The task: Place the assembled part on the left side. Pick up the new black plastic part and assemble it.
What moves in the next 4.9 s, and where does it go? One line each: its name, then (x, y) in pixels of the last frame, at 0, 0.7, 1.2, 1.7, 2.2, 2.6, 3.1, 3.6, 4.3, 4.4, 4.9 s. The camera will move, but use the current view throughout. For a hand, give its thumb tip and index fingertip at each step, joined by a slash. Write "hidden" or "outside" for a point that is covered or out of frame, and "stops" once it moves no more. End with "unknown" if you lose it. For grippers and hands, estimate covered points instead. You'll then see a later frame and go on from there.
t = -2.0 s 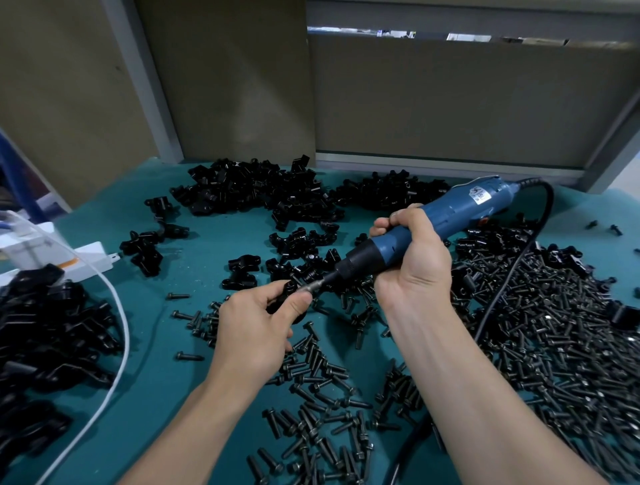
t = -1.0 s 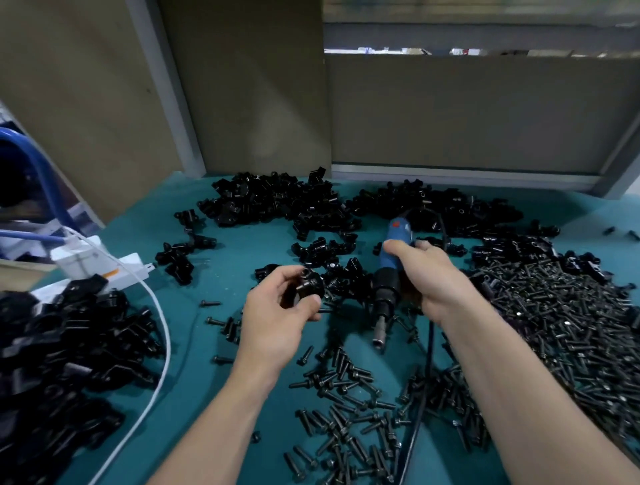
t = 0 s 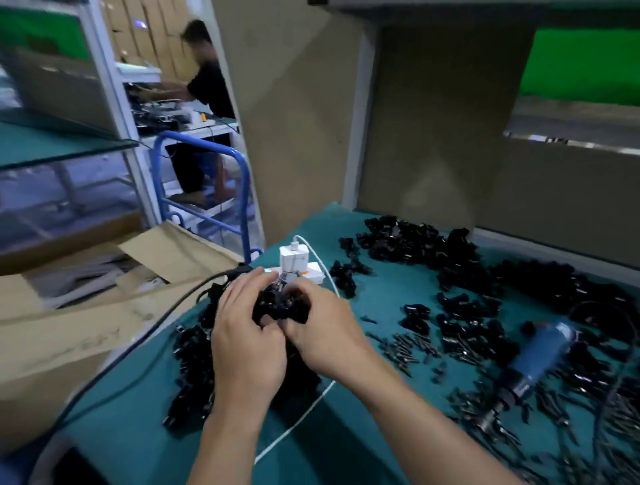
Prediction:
black plastic clamp with screws: (279, 303) (263, 301) hidden hidden hidden hidden hidden hidden hidden hidden hidden
black plastic clamp part: hidden hidden hidden hidden (441, 304) (492, 290) (491, 321) (499, 317) (458, 310) stops
left hand: (260, 330)/(274, 277) (250, 322)/(250, 280) (439, 313)/(451, 282) (452, 305)/(430, 280) (434, 304)/(437, 296) (503, 289)/(508, 269) (485, 329)/(486, 317) (524, 323)/(512, 309) (454, 306)/(470, 303) (455, 304)/(471, 298) (458, 307)/(477, 300)
right hand: (277, 319)/(279, 296) (271, 325)/(280, 280) (436, 281)/(449, 260) (429, 269)/(448, 242) (458, 295)/(451, 290) (495, 293)/(497, 284) (508, 324)/(503, 325) (511, 331)/(495, 336) (524, 309)/(523, 294) (528, 312)/(518, 305) (531, 323)/(515, 321)

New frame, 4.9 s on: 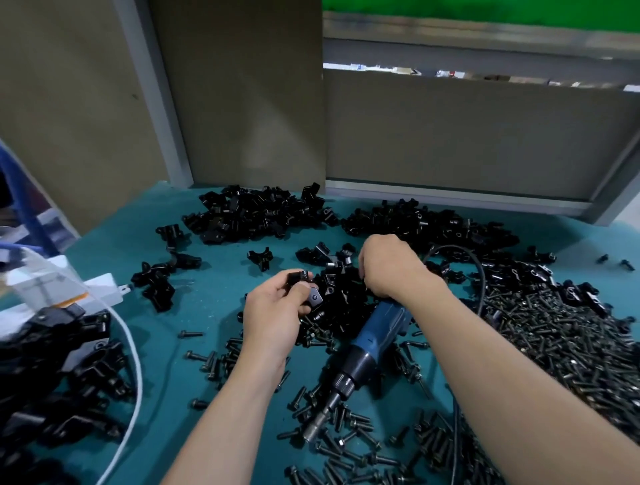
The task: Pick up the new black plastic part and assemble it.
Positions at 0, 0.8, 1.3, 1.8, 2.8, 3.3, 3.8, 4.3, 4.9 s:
black plastic clamp part: (304, 288) (314, 288) (307, 292) (330, 305) (329, 309) (314, 309) (306, 314) (267, 302) (276, 306)
black plastic clamp mating piece: hidden (336, 293) (336, 284) (346, 285) (339, 298) (321, 310) (312, 313) (270, 295) (280, 301)
left hand: (302, 282)/(316, 270) (324, 282)/(324, 301) (323, 285)/(325, 298) (330, 283)/(356, 288) (334, 287)/(355, 317) (313, 304)/(326, 303) (316, 322)/(320, 297) (275, 300)/(279, 291) (286, 303)/(280, 287)
right hand: (385, 274)/(371, 276) (325, 301)/(312, 281) (323, 296)/(320, 271) (331, 296)/(338, 272) (326, 308)/(329, 289) (306, 331)/(318, 315) (304, 335)/(310, 312) (311, 366)/(314, 358) (367, 359)/(358, 359)

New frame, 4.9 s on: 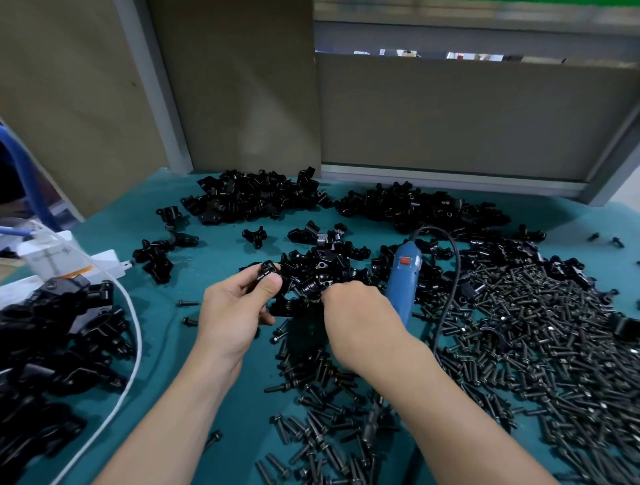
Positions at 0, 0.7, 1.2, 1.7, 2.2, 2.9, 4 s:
black plastic clamp part: (266, 277) (286, 288) (288, 288) (290, 290) (289, 290) (290, 292) (291, 295)
black plastic clamp mating piece: (269, 272) (293, 283) (294, 283) (297, 286) (296, 286) (297, 288) (298, 291)
left hand: (275, 274)/(270, 260) (299, 288)/(300, 272) (301, 292)/(308, 272) (304, 295)/(294, 270) (302, 297)/(297, 272) (304, 300)/(301, 274) (306, 302)/(301, 274)
right hand: (351, 325)/(340, 323) (321, 284)/(319, 292) (318, 284)/(308, 282) (321, 276)/(319, 282) (308, 282)/(310, 293) (308, 276)/(323, 307) (308, 273)/(323, 310)

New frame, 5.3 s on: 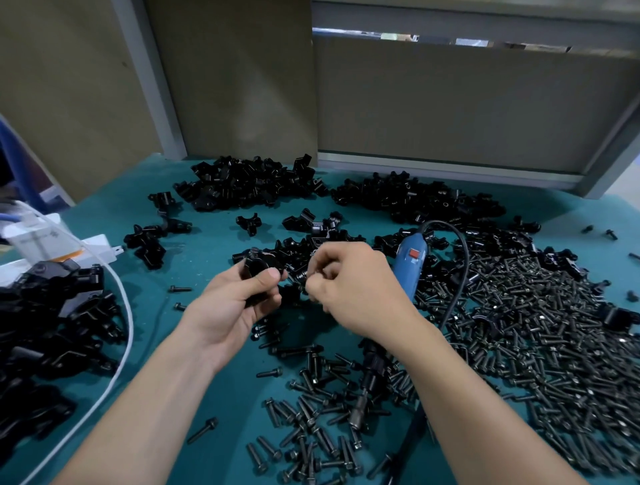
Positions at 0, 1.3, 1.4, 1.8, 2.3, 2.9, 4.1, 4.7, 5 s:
black plastic clamp part: (258, 277) (278, 276) (279, 278) (279, 278) (282, 277) (290, 282) (286, 282) stops
black plastic clamp mating piece: (263, 269) (284, 272) (285, 273) (286, 274) (287, 272) (296, 277) stops
left hand: (277, 274)/(276, 268) (302, 293)/(301, 269) (304, 295)/(303, 271) (307, 298)/(305, 273) (308, 296)/(308, 272) (315, 302)/(314, 274) (313, 299)/(310, 279) (307, 310)/(312, 283) (305, 304)/(309, 274)
right hand: (315, 277)/(311, 284) (305, 276)/(312, 276) (303, 277)/(312, 279) (302, 274)/(319, 298) (300, 263)/(312, 288) (307, 257)/(326, 295) (308, 276)/(314, 297) (312, 288)/(321, 308) (308, 284)/(317, 301)

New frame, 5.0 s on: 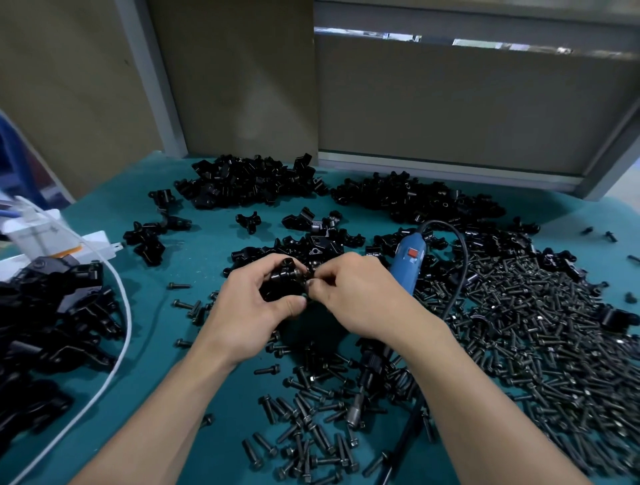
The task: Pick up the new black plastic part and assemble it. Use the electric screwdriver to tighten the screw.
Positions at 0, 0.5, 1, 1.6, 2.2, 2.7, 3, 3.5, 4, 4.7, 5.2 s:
blue electric screwdriver: (395, 300) (395, 300) (395, 300) (395, 300) (395, 300) (390, 299) (406, 275) (422, 248) (447, 232) (444, 230) (437, 228)
black plastic clamp part: (283, 281) (289, 286) (287, 287) (286, 281) (290, 278) (286, 278) (285, 277) (286, 277) (296, 285) (292, 283) (290, 285)
black plastic clamp mating piece: (290, 276) (296, 281) (294, 282) (293, 276) (296, 272) (293, 272) (292, 272) (291, 271) (304, 280) (300, 279) (298, 281)
dark metal screw: (304, 283) (310, 286) (309, 287) hidden hidden hidden hidden hidden (321, 282) (316, 283) (313, 286)
left hand: (303, 302)/(308, 272) (310, 305)/(314, 281) (310, 309)/(310, 276) (309, 300)/(312, 275) (310, 296)/(311, 272) (307, 291)/(307, 270) (306, 288)/(305, 268) (308, 287)/(308, 267) (316, 300)/(318, 279) stops
right hand: (307, 282)/(316, 299) (316, 297)/(316, 298) (313, 289)/(315, 292) (311, 270)/(330, 299) (312, 261)/(332, 299) (375, 273)/(405, 291) (396, 258)/(407, 255) (408, 212)/(413, 216) (433, 209)/(447, 216) (423, 206)/(438, 208) (414, 208)/(433, 211)

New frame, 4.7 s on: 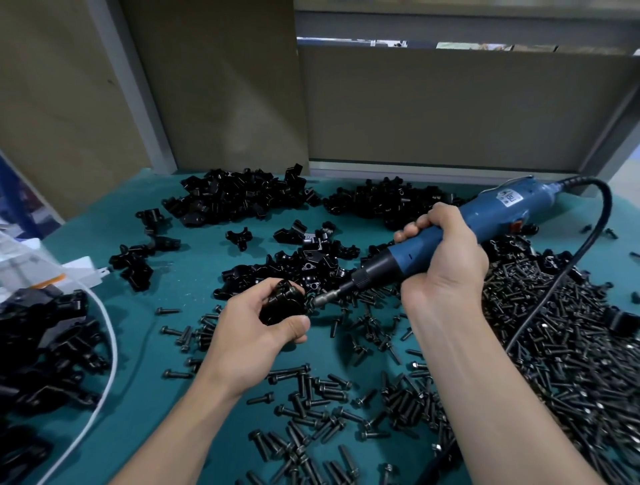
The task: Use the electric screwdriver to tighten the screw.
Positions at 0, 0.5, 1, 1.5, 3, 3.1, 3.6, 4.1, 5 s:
blue electric screwdriver: (438, 242) (431, 241) (428, 246) (424, 250) (427, 253) (435, 250) (431, 250) (430, 252) (427, 255)
black plastic clamp part: (283, 304) (282, 306) (282, 306) (282, 309) (292, 323) (290, 325) (303, 328) (294, 323) (286, 316)
black plastic clamp mating piece: (291, 299) (290, 301) (290, 301) (290, 303) (298, 318) (296, 319) (308, 323) (300, 318) (293, 309)
left hand: (306, 318)/(305, 298) (305, 321)/(302, 301) (304, 324)/(302, 303) (304, 325)/(302, 300) (307, 341)/(313, 333) (305, 345)/(312, 330) (324, 325)/(325, 322) (313, 317)/(315, 310) (315, 316)/(312, 303)
right hand: (415, 217)/(431, 218) (406, 219)/(426, 221) (406, 222)/(422, 225) (402, 227)/(418, 233) (416, 226)/(416, 213) (425, 220)/(424, 207) (417, 222)/(431, 212) (416, 224)/(430, 217) (413, 225)/(427, 230)

